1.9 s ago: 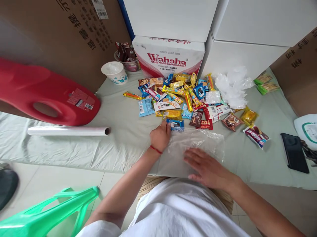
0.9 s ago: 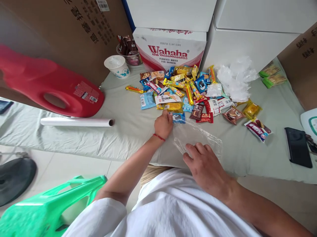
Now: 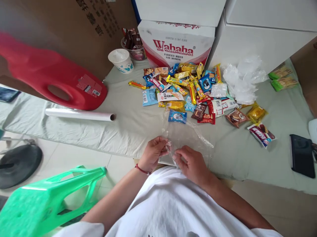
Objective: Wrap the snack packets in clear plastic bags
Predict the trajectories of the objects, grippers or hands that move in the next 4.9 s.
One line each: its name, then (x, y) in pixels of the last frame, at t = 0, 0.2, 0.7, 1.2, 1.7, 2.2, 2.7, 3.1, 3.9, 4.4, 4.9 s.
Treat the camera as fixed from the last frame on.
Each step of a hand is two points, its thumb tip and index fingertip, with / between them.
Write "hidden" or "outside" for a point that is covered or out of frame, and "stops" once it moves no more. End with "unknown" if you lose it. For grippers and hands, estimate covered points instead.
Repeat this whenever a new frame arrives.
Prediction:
clear plastic sheet: (188, 140) (183, 144) (183, 144) (193, 146) (190, 146) (186, 145) (184, 145) (184, 149) (182, 149) (180, 151) (185, 147)
bunch of yellow snack bars: (195, 91) (195, 91) (195, 91) (195, 91) (195, 91) (194, 87) (178, 78) (181, 132) (180, 134) (181, 139) (184, 142)
left hand: (170, 139)/(167, 144) (169, 141)/(164, 146) (144, 136)/(142, 138) (179, 134)/(179, 125) (173, 132)/(174, 121) (172, 133)/(174, 123) (173, 133)/(173, 122) (168, 133)/(173, 123) (169, 134)/(174, 123) (169, 132)/(174, 122) (167, 132)/(172, 123)
right hand: (178, 154)/(177, 154) (196, 139)/(196, 134) (202, 128)/(196, 126) (216, 123)/(213, 121) (210, 100)/(209, 101) (194, 95)/(203, 89) (181, 87)/(184, 79) (186, 138)/(185, 130) (179, 142)/(182, 128) (182, 144)/(182, 131) (179, 88)/(182, 86)

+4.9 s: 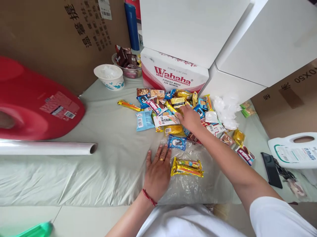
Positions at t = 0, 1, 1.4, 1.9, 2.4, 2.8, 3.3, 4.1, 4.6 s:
clear plastic sheet: (191, 179) (190, 185) (189, 180) (190, 177) (188, 180) (185, 179) (185, 178) (185, 175) (176, 186)
bunch of yellow snack bars: (188, 168) (188, 168) (188, 168) (188, 168) (186, 172) (182, 172) (180, 175) (186, 170) (183, 185)
yellow snack bar: (173, 109) (182, 157) (185, 158) (185, 158) (179, 160) (185, 163) (183, 165) (186, 164) (182, 177)
left hand: (168, 162)/(172, 151) (163, 162)/(169, 152) (161, 166)/(169, 157) (186, 186)/(188, 182) (185, 177)/(179, 177) (175, 178)/(174, 172) (164, 206)/(171, 198) (175, 171)/(181, 162) (147, 186)/(153, 172)
right hand: (178, 115)/(180, 112) (190, 157)/(186, 147) (186, 144)/(185, 145) (189, 145)/(187, 148) (192, 168)/(187, 170) (185, 182)/(182, 180) (185, 188)/(179, 185) (190, 177)/(188, 160) (193, 196)/(187, 183)

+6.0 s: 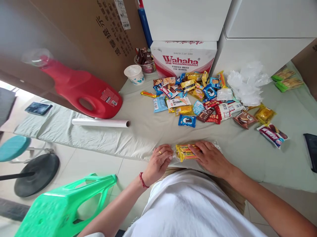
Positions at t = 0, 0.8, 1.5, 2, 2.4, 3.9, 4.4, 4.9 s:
clear plastic sheet: (187, 152) (188, 141) (192, 139) (195, 135) (199, 133) (287, 104) (292, 82) (291, 79)
bunch of yellow snack bars: (187, 153) (188, 142) (191, 141) (194, 136) (197, 132) (287, 105) (292, 83) (291, 80)
yellow snack bar: (186, 147) (188, 136) (191, 134) (195, 129) (198, 128) (288, 100) (293, 80) (292, 77)
right hand: (196, 157)/(188, 146) (194, 140)/(192, 134) (193, 141)/(192, 134) (210, 137)/(202, 127) (205, 135)/(202, 133) (295, 100)/(299, 101) (303, 77)/(300, 82) (228, 101)/(226, 96)

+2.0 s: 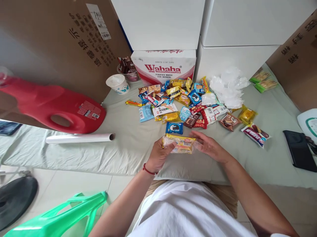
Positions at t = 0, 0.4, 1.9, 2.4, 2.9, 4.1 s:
clear plastic sheet: (180, 144) (185, 141) (267, 104) (269, 83) (266, 82) (266, 82)
bunch of yellow snack bars: (179, 145) (183, 140) (266, 103) (268, 83) (263, 78) (263, 78)
yellow snack bar: (180, 138) (184, 136) (267, 100) (269, 81) (266, 79) (266, 79)
clear plastic sheet: (209, 99) (209, 99) (209, 99) (209, 99) (209, 99) (196, 126)
right hand: (195, 145)/(189, 134) (192, 142)/(189, 140) (273, 99)/(277, 101) (277, 78)/(276, 82) (213, 105)/(211, 100) (195, 133)/(197, 132)

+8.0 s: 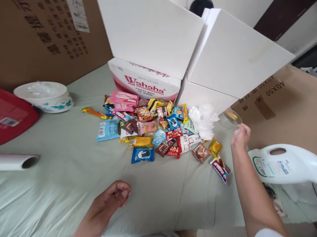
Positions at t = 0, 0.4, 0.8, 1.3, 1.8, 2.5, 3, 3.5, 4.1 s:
clear plastic sheet: (237, 132) (171, 166) (163, 158) (171, 157) (166, 155) (167, 156) (172, 163) (172, 169) (169, 163)
left hand: (129, 186)/(130, 194) (171, 166)/(168, 163) (159, 155)/(158, 159) (152, 151)/(154, 157) (163, 163)/(159, 163) (155, 155)/(155, 157) (166, 169)/(166, 165) (171, 184)/(174, 175) (155, 153)/(155, 163)
right hand: (238, 121)/(235, 119) (176, 156)/(173, 156) (165, 169)/(168, 167) (172, 160)/(175, 155) (170, 159)/(169, 161) (169, 165)/(175, 155) (176, 165)/(180, 163) (175, 163)/(177, 160) (184, 168)/(185, 171)

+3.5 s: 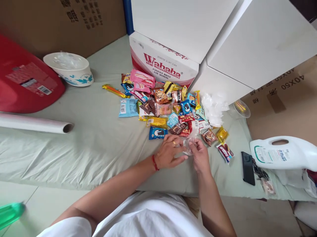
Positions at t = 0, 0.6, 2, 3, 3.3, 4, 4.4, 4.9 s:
clear plastic sheet: (187, 147) (185, 141) (191, 148) (195, 165) (168, 172) (172, 174) (165, 172) (158, 170)
left hand: (186, 157)/(188, 151) (175, 131)/(172, 140) (166, 135)/(159, 130) (190, 159)/(190, 160) (130, 177)/(126, 172) (150, 152)/(149, 155) (149, 150)/(149, 159) (109, 162)/(109, 155)
right hand: (191, 142)/(191, 141) (198, 147)/(197, 150) (213, 164)/(212, 164) (201, 160)/(200, 155) (195, 157)/(193, 157) (197, 173)/(196, 163) (180, 158)/(178, 157) (188, 151)/(188, 153)

